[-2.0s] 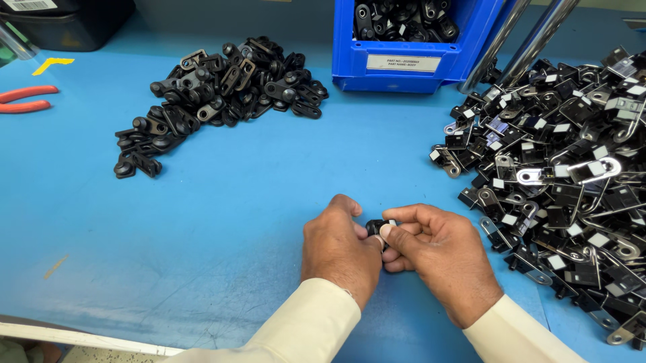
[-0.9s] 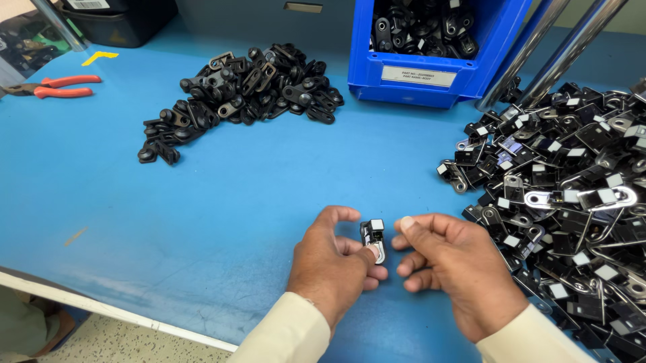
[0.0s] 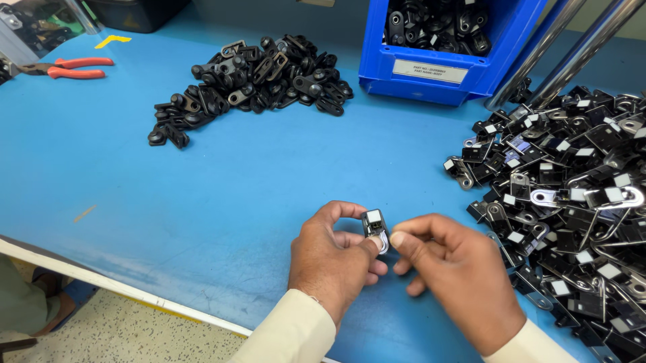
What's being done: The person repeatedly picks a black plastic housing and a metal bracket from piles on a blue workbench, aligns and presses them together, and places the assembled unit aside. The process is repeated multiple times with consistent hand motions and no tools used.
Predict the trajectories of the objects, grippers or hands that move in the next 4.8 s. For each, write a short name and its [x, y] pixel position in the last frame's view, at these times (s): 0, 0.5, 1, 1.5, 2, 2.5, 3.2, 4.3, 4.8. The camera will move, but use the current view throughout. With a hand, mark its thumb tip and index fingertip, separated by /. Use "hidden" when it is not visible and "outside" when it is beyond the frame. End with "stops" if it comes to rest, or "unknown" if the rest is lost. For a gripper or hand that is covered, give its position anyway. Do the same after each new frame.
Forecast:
black housing with metal bracket: [376, 231] [375, 228] [382, 215] [391, 233] [388, 231] [386, 220] [388, 224] [402, 228] [381, 228]
left hand: [378, 235]/[369, 218] [379, 230]/[368, 217] [388, 219]/[371, 207] [398, 225]/[379, 219] [396, 221]/[383, 224] [383, 209]/[375, 217] [399, 221]/[386, 225] [397, 222]/[396, 229] [373, 238]/[372, 224]
right hand: [395, 240]/[391, 238] [397, 246]/[397, 236] [403, 234]/[400, 230] [411, 222]/[408, 239] [409, 225]/[400, 234] [410, 221]/[396, 236] [404, 221]/[398, 240] [415, 210]/[411, 221] [391, 206]/[391, 216]

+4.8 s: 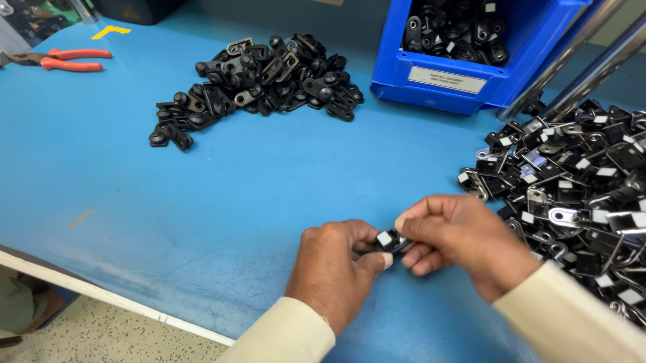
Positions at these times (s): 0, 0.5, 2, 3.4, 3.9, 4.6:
black housing with metal bracket: [392, 241] [477, 28] stops
black plastic housing: hidden hidden [344, 228] [378, 257] [373, 242] [366, 248]
metal bracket with white square: hidden hidden [416, 202] [380, 243] [380, 236] [374, 243]
left hand: [387, 254]/[385, 238] [253, 174]/[256, 173] [337, 233]/[335, 214] [369, 236]/[360, 246] [363, 246]/[354, 248] [358, 249]/[345, 217]
right hand: [404, 220]/[402, 229] [448, 176]/[449, 169] [416, 208]/[429, 198] [380, 254]/[376, 225] [373, 239]/[378, 224] [371, 233]/[373, 230]

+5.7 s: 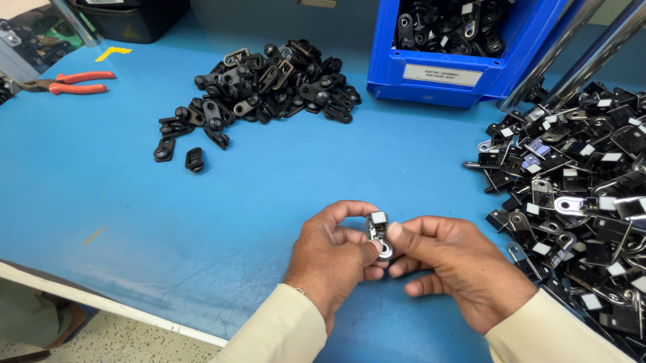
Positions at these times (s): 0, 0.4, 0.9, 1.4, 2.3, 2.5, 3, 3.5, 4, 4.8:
black plastic housing: [378, 240] [384, 245] [367, 225] [380, 224] [404, 244] [399, 243] [420, 243] [426, 248] [410, 234] [404, 241]
metal bracket with white square: [380, 235] [382, 242] [366, 222] [377, 223] [411, 250] [410, 248] [420, 246] [426, 251] [411, 233] [408, 236]
left hand: [377, 241]/[376, 216] [392, 255]/[387, 223] [376, 229]/[366, 208] [383, 230]/[369, 212] [416, 248]/[406, 245] [412, 245]/[400, 242] [416, 239]/[413, 251] [422, 243]/[416, 250] [414, 223]/[399, 232] [398, 249]/[395, 237]
right hand: [397, 227]/[395, 249] [395, 240]/[398, 249] [387, 255]/[384, 247] [398, 238]/[393, 237] [419, 242]/[421, 255] [427, 238]/[421, 248] [425, 239]/[416, 256] [432, 249]/[423, 263] [434, 265]/[421, 262] [432, 237]/[423, 239]

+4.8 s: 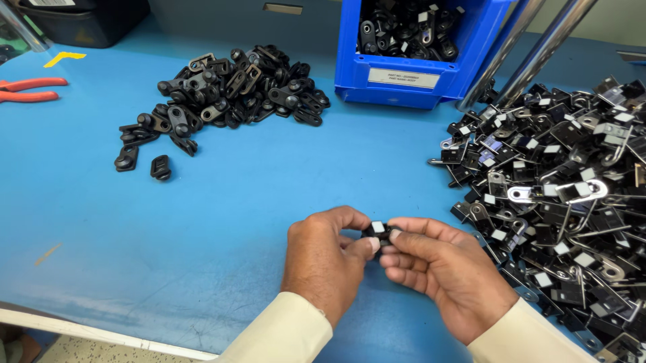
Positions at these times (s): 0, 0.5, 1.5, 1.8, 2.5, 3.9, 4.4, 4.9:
black plastic housing: [160, 167] [160, 167] [346, 241] [340, 236] [344, 236] [369, 243] [363, 235] [357, 227]
metal bracket with white square: [450, 159] [444, 158] [433, 155] [391, 196] [396, 204] [373, 240] [372, 228] [366, 226]
left hand: [371, 244]/[368, 234] [219, 189]/[221, 177] [334, 243]/[333, 219] [327, 235]/[327, 224] [336, 234]/[330, 225] [358, 238]/[347, 238] [352, 244]/[352, 237] [375, 231]/[347, 208]
right hand: [403, 231]/[395, 234] [427, 133]/[427, 128] [422, 163]/[426, 148] [402, 201]/[394, 187] [392, 213]/[404, 196] [373, 252]/[367, 224] [370, 237]/[370, 225] [379, 226]/[373, 223]

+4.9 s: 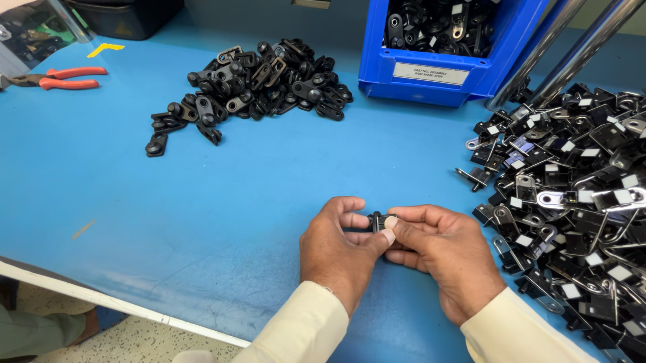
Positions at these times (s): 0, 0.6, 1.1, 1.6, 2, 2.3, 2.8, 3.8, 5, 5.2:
black plastic housing: [373, 223] [372, 232] [370, 224] [385, 237] [382, 234] [385, 230] [382, 220] [403, 223] [392, 219] [405, 227]
metal bracket with white square: [383, 223] [381, 231] [381, 221] [383, 233] [382, 233] [384, 227] [379, 216] [413, 227] [394, 216] [407, 226]
left hand: [391, 229]/[365, 203] [368, 231]/[352, 218] [371, 239]/[367, 208] [394, 246]/[386, 217] [389, 243]/[382, 219] [390, 235]/[379, 213] [391, 224]/[372, 207] [408, 220]/[400, 214] [383, 206]/[381, 220] [397, 212]/[397, 227]
right hand: [396, 224]/[390, 220] [389, 222]/[387, 219] [379, 224]/[383, 208] [398, 228]/[399, 240] [400, 236]/[399, 238] [403, 239]/[399, 251] [409, 243]/[407, 229] [427, 223]/[417, 230] [422, 238]/[412, 239] [418, 223]/[410, 237]

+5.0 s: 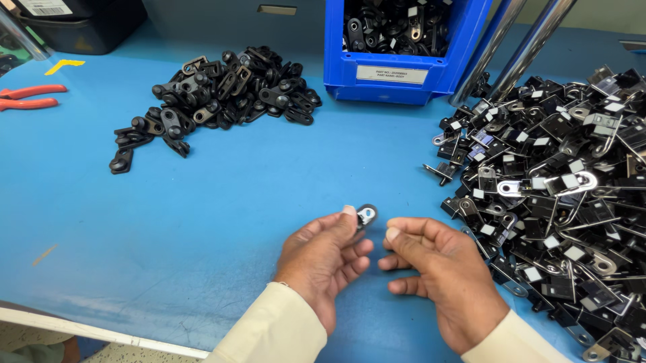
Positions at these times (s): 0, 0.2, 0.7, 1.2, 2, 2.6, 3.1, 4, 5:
black plastic housing: [362, 219] [376, 226] [376, 227] [374, 118] hidden hidden hidden hidden hidden
metal bracket with white square: [364, 216] [378, 224] [381, 220] [376, 115] hidden hidden hidden hidden hidden
black plastic housing: [177, 145] [177, 145] [177, 145] [177, 145] [183, 147] [230, 165] [324, 233] [345, 248] [365, 252]
metal bracket with white square: hidden hidden hidden hidden hidden [388, 180] [380, 194] [381, 221] [376, 237]
metal bracket with black switch: [441, 173] [441, 173] [441, 173] [441, 173] [441, 173] [417, 178] [393, 183] stops
left hand: [352, 207]/[353, 221] [365, 212]/[368, 226] [377, 243]/[354, 209] [332, 240]/[317, 211] [178, 141]/[168, 121] [224, 165]/[223, 161] [316, 220]/[312, 224] [337, 233]/[329, 241] [346, 236]/[345, 245]
right hand: [393, 235]/[385, 236] [388, 221]/[382, 235] [404, 219]/[394, 220] [404, 108]/[400, 106] [382, 209]/[380, 198] [388, 182]/[386, 175] [388, 194]/[391, 173] [372, 230]/[397, 222] [371, 244]/[381, 222]

